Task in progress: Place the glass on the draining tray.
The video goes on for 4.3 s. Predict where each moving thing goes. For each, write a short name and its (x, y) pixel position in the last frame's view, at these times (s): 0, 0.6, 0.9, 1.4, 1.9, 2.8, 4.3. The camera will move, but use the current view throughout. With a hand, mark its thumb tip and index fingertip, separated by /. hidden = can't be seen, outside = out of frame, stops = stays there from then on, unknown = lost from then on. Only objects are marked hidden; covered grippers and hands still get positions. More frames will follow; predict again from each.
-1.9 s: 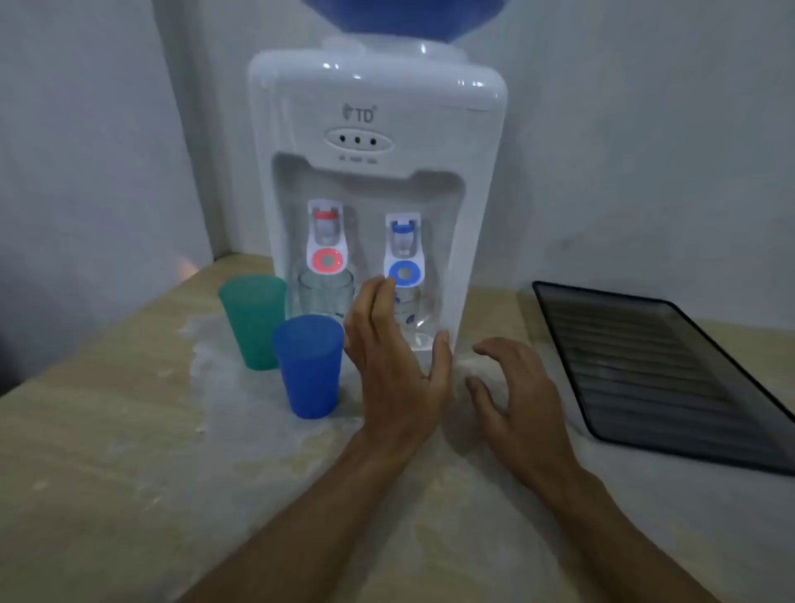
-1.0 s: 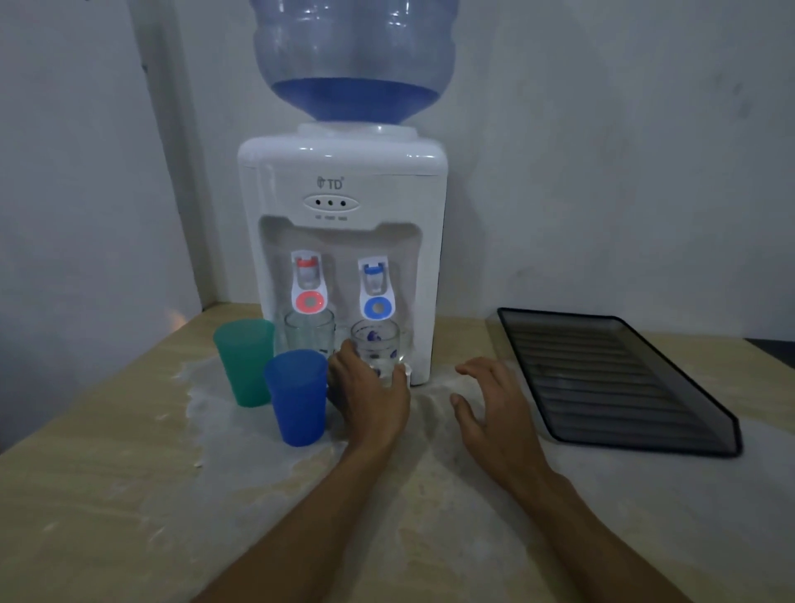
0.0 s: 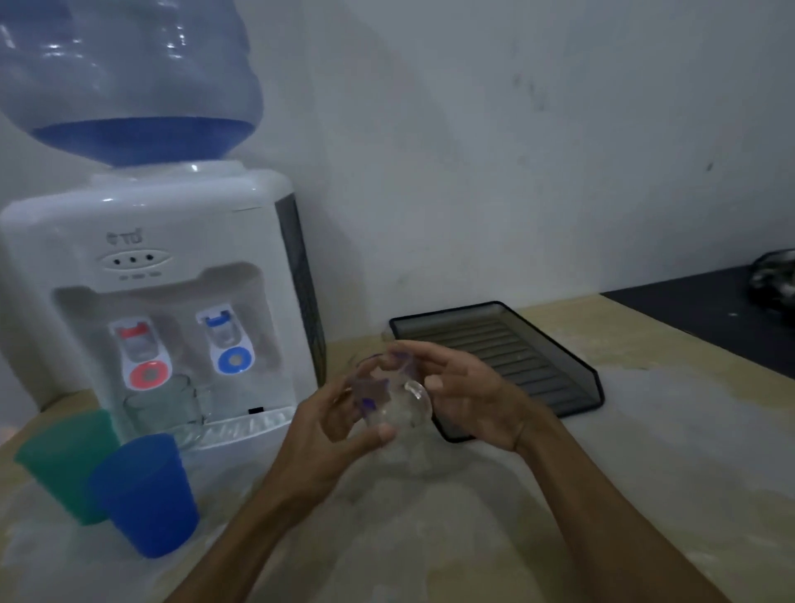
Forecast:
glass mug with purple pattern: (391, 397) (477, 340) (496, 339) (480, 306) (479, 308) (477, 308) (489, 313)
left hand: (399, 428)/(380, 365) (438, 348)/(435, 315) (404, 364)/(395, 343) (412, 366)/(400, 345) (412, 366)/(400, 346) (414, 366)/(404, 348) (415, 366)/(405, 351)
right hand: (415, 383)/(392, 354) (471, 349)/(469, 321) (475, 342)/(515, 327) (455, 312)/(500, 291) (464, 324)/(498, 300) (462, 328)/(500, 308) (473, 282)/(495, 298)

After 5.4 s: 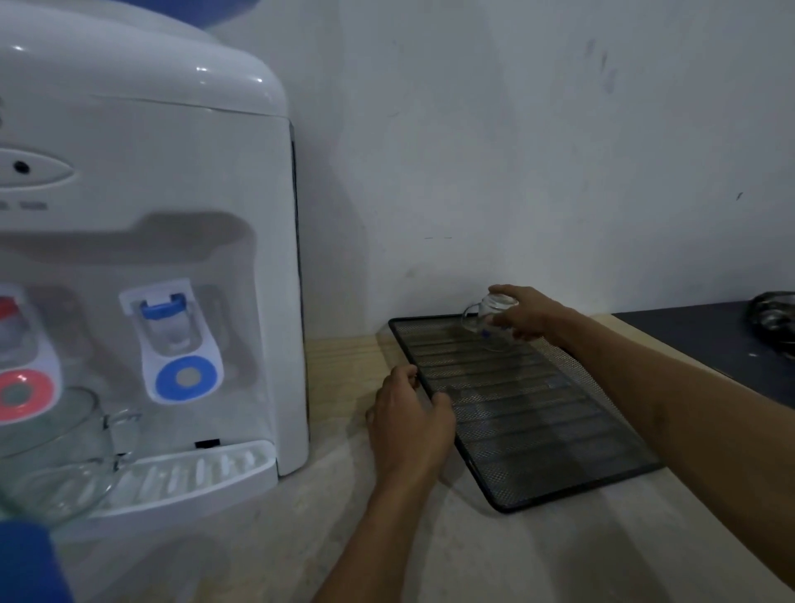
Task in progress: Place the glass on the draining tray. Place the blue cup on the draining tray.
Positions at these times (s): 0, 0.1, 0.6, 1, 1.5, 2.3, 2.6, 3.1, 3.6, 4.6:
blue plastic cup: (27, 566) (27, 566) (27, 566) (27, 566) (27, 566) (402, 404) (483, 374) (485, 381) (498, 375) (623, 352)
left hand: (440, 391)/(423, 364) (439, 392)/(425, 367) (418, 386)/(404, 364) (356, 523)/(339, 454) outside (505, 457)/(435, 363) (546, 393)/(496, 333) (529, 400)/(480, 355) (521, 361)/(480, 314) (452, 368)/(423, 355)
right hand: (490, 321)/(490, 286) (489, 324)/(496, 281) (485, 380)/(496, 349) (452, 433)/(454, 396) (482, 414)/(490, 381) (541, 383)/(547, 360) (556, 379)/(560, 354) (493, 436)/(506, 360) (514, 426)/(523, 366) (626, 347)/(622, 341)

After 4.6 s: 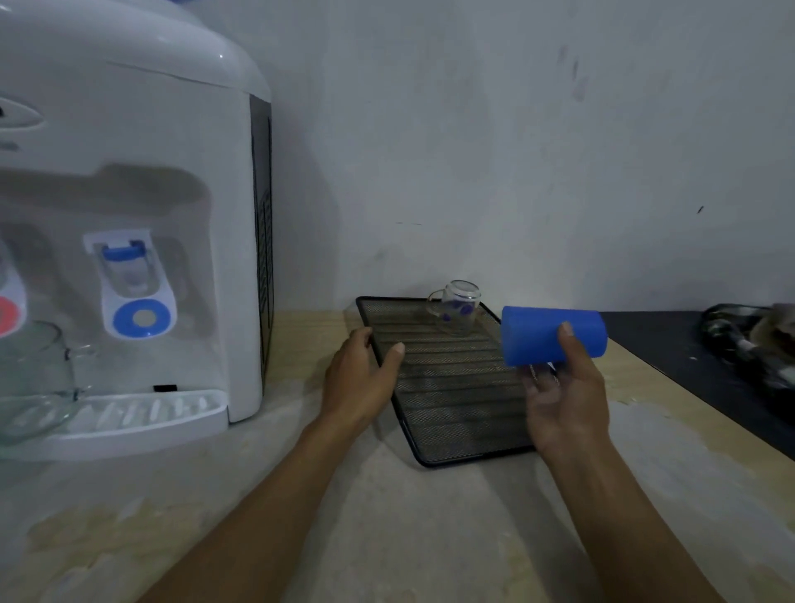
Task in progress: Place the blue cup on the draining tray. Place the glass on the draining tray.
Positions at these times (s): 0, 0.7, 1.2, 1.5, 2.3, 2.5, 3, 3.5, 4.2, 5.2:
blue plastic cup: (553, 336) (506, 332) (486, 326) stops
plain clear glass mug: (31, 382) (31, 382) (31, 382) (31, 382) (31, 382) (31, 382) (31, 382) (31, 382) (31, 382) outside
left hand: (401, 341)/(379, 328) (395, 342)/(376, 334) (391, 339)/(374, 335) (390, 339)/(373, 335) (387, 334)/(371, 333) (384, 334)/(371, 330) (324, 386)/(322, 353) (15, 428)/outside (75, 395)/outside (61, 426)/outside
right hand: (554, 330)/(554, 327) (498, 331)/(537, 312) (476, 325)/(515, 301) (475, 329)/(516, 307) (471, 332)/(527, 309) (463, 330)/(514, 306) (370, 377)/(382, 341) (338, 405)/(342, 363) (327, 413)/(332, 368) (341, 402)/(340, 368)

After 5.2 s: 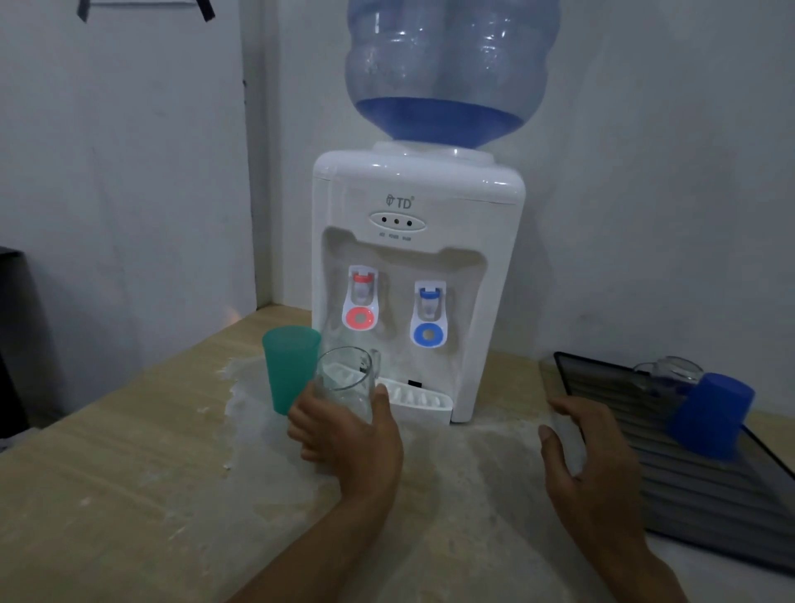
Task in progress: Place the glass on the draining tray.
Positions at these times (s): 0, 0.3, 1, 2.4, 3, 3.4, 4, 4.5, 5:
plain clear glass mug: (345, 383) (384, 373) (531, 388) (687, 375) (713, 401) (630, 367) (607, 369) stops
left hand: (380, 387)/(317, 386) (422, 387)/(359, 363) (568, 428)/(527, 364) (681, 367)/(641, 325) (563, 402)/(549, 398) (557, 400)/(546, 396) stops
right hand: (549, 428)/(552, 402) (560, 426)/(563, 401) (612, 417)/(618, 391) (710, 400)/(680, 378) (722, 407)/(755, 405) (618, 367)/(657, 345) (589, 369)/(626, 355) (585, 369)/(622, 354) (594, 380)/(629, 355)

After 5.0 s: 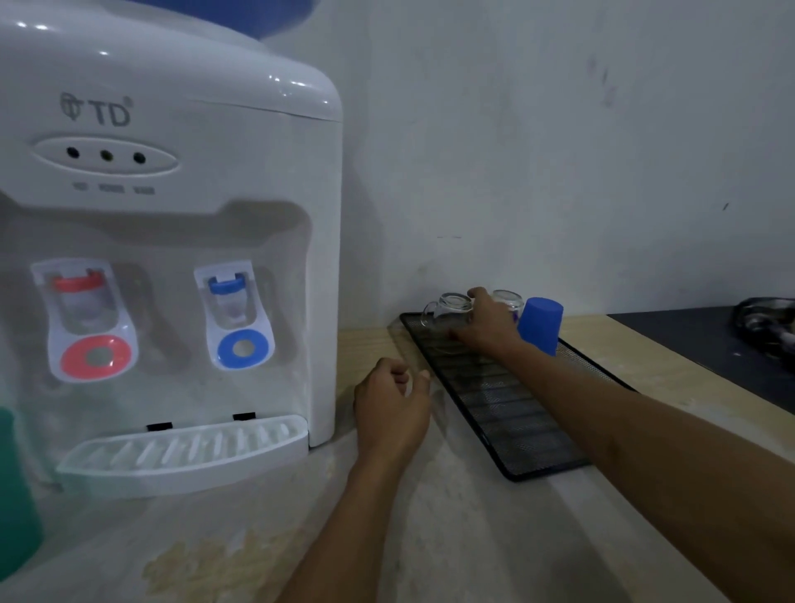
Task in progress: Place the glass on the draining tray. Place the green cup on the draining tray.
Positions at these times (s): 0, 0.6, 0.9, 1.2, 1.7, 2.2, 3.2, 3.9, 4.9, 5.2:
green plastic cup: (15, 500) (15, 500) (15, 500) (15, 500) (15, 500) (15, 500) (170, 465) (392, 376) (492, 328) (505, 314)
left hand: (422, 366)/(409, 365) (417, 371)/(406, 367) (413, 373)/(407, 366) (389, 387)/(391, 371) (184, 517)/(173, 489) (1, 471)/outside (252, 489)/(114, 428) (462, 413)/(391, 334) (530, 320)/(473, 243) (521, 301)/(470, 271)
right hand: (445, 332)/(468, 298) (444, 376)/(466, 338) (443, 411)/(454, 373) (436, 418)/(437, 383) (339, 529)/(332, 473) (349, 532)/(337, 479) (383, 485)/(378, 427) (462, 397)/(464, 353) (523, 367)/(493, 333) (562, 341)/(521, 312)

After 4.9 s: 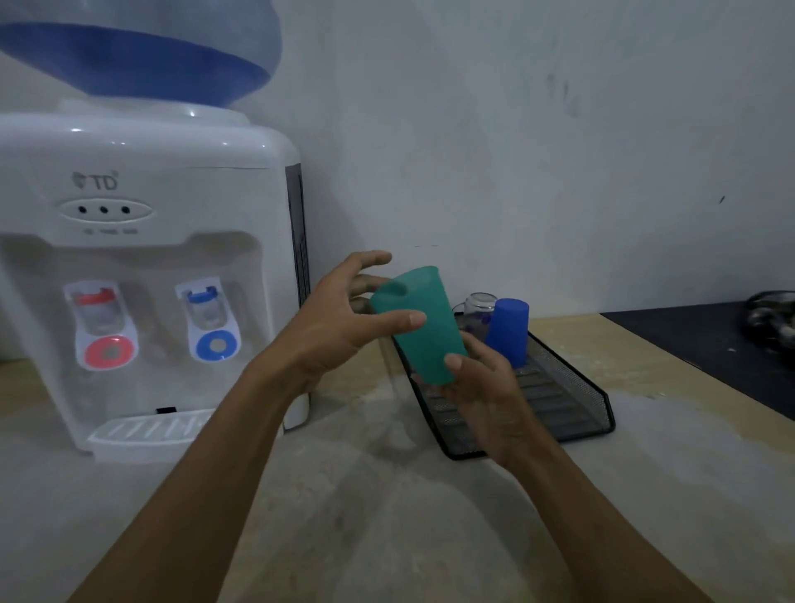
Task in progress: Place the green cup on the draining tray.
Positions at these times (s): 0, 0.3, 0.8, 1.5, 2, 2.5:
green plastic cup: (422, 324) (430, 313) (448, 319) (513, 328) (459, 346) (451, 344)
left hand: (423, 315)/(397, 253) (420, 300)/(401, 277) (427, 296)/(415, 323) (383, 358)/(374, 371) stops
right hand: (444, 357)/(431, 329) (465, 333)/(448, 310) (462, 335)/(457, 310) (517, 334)/(528, 320) (459, 353)/(478, 318) (439, 357)/(472, 316)

